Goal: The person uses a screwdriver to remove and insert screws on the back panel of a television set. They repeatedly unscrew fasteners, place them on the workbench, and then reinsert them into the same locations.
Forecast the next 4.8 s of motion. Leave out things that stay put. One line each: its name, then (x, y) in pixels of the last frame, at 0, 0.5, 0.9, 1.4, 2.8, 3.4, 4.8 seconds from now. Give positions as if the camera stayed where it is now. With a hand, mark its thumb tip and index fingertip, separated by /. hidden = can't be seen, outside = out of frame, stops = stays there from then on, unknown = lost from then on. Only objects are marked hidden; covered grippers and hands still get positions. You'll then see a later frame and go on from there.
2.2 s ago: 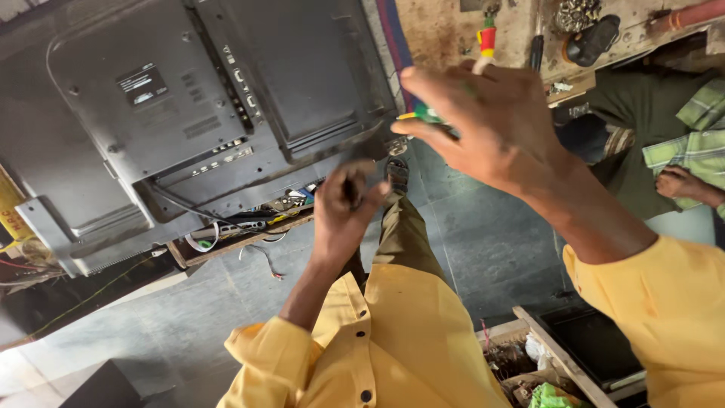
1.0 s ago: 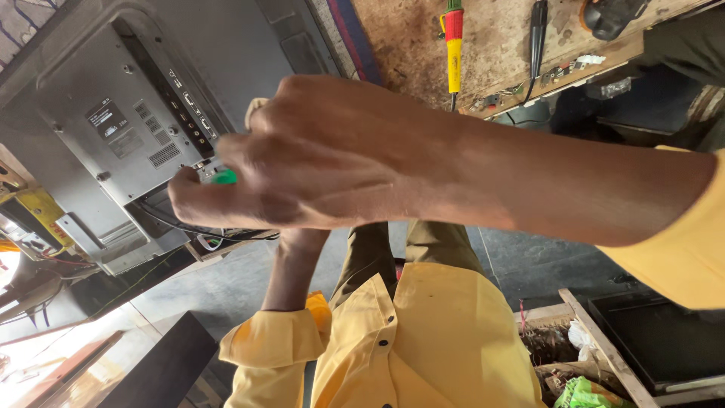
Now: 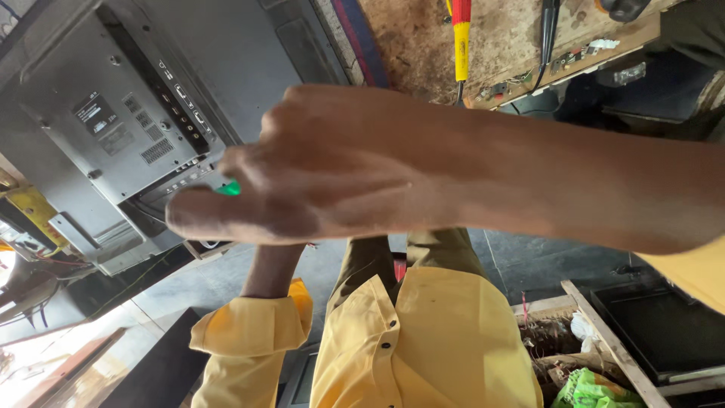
green-handled screwdriver with yellow shaft: (231, 188) (285, 173) (298, 160) (304, 163) (307, 175) (313, 179) (284, 179)
left hand: (351, 158)/(323, 138) (368, 146)/(337, 126) (375, 146)/(341, 128) (375, 143)/(345, 116) (358, 129)/(347, 124) (357, 132)/(353, 117) (333, 134)/(348, 116)
right hand: (250, 212)/(196, 206) (215, 212)/(165, 194) (247, 219)/(215, 194) (289, 220)/(296, 215) (296, 234)/(271, 198) (308, 260)/(269, 207) (289, 217)/(302, 174)

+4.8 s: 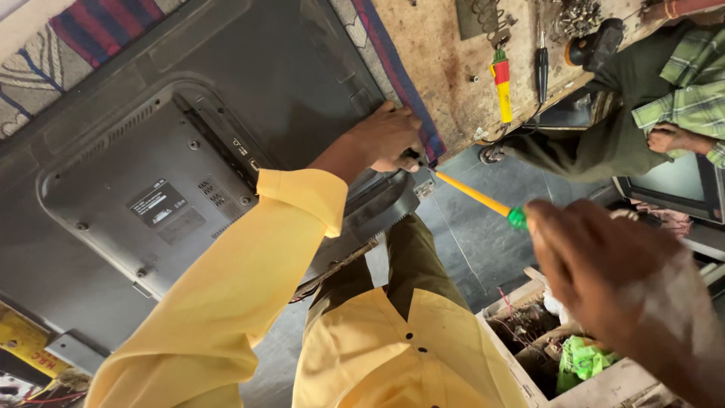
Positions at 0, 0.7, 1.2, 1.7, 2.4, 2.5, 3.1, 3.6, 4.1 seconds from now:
green-handled screwdriver with yellow shaft: (507, 212) (499, 207) (503, 197) (506, 207) (471, 191) (472, 187) (480, 188) (474, 195) (474, 200)
left hand: (413, 176)/(418, 158) (410, 174)/(414, 160) (410, 174)/(415, 161) (434, 196)/(452, 165) (447, 199)/(413, 157) (443, 191)/(414, 153) (436, 191)/(415, 160) (438, 190)/(413, 161) (419, 196)/(437, 148)
right hand: (531, 240)/(531, 204) (518, 235)/(534, 207) (518, 230)/(540, 194) (510, 252)/(534, 211) (459, 214)/(471, 194) (463, 219)/(473, 197) (471, 212)/(481, 196) (457, 206)/(469, 186) (460, 211)/(474, 188)

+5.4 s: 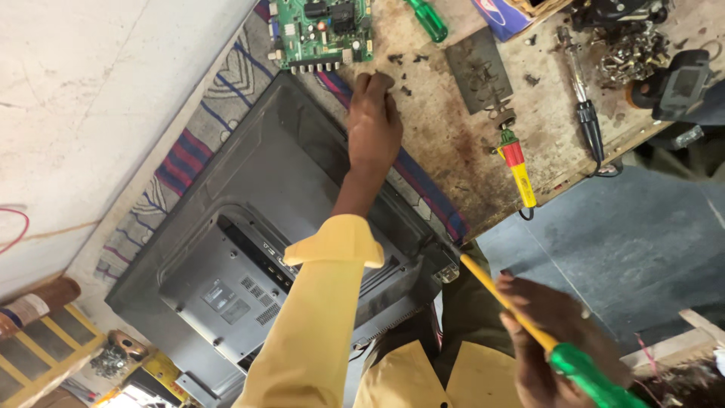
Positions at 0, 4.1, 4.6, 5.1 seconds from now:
red plastic chair: hidden (476, 404) (403, 404) (398, 396)
left hand: (388, 99)/(391, 85) outside outside outside

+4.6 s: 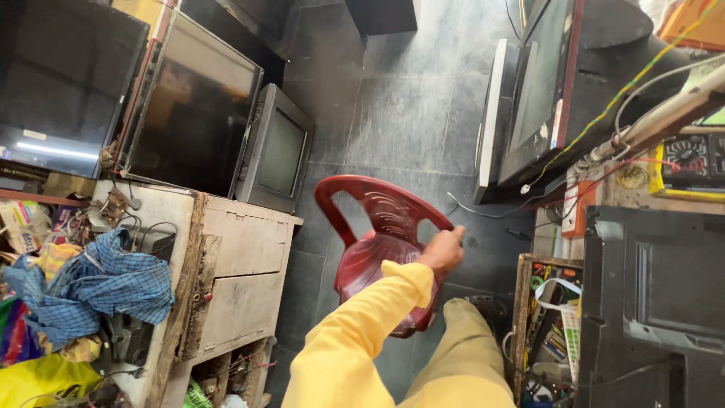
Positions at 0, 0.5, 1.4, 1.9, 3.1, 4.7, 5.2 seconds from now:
red plastic chair: (383, 252) (397, 254) stops
left hand: (461, 246)/(459, 233) (586, 336)/(575, 341) outside outside outside outside unknown

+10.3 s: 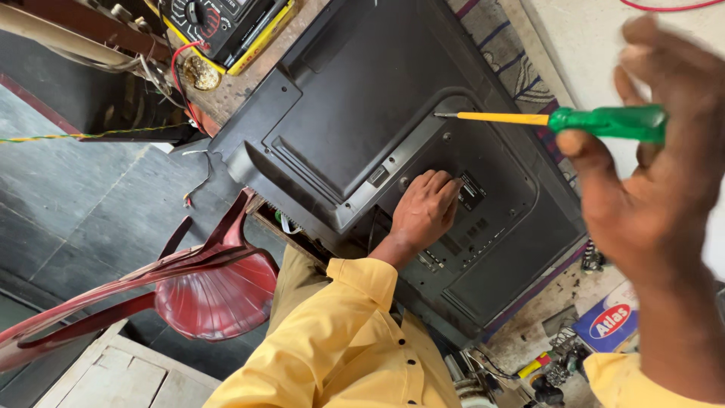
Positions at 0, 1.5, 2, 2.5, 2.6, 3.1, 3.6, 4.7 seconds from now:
green-handled screwdriver with yellow shaft: (548, 120) hidden hidden (537, 111) (540, 119) (633, 220) (629, 311) (650, 269)

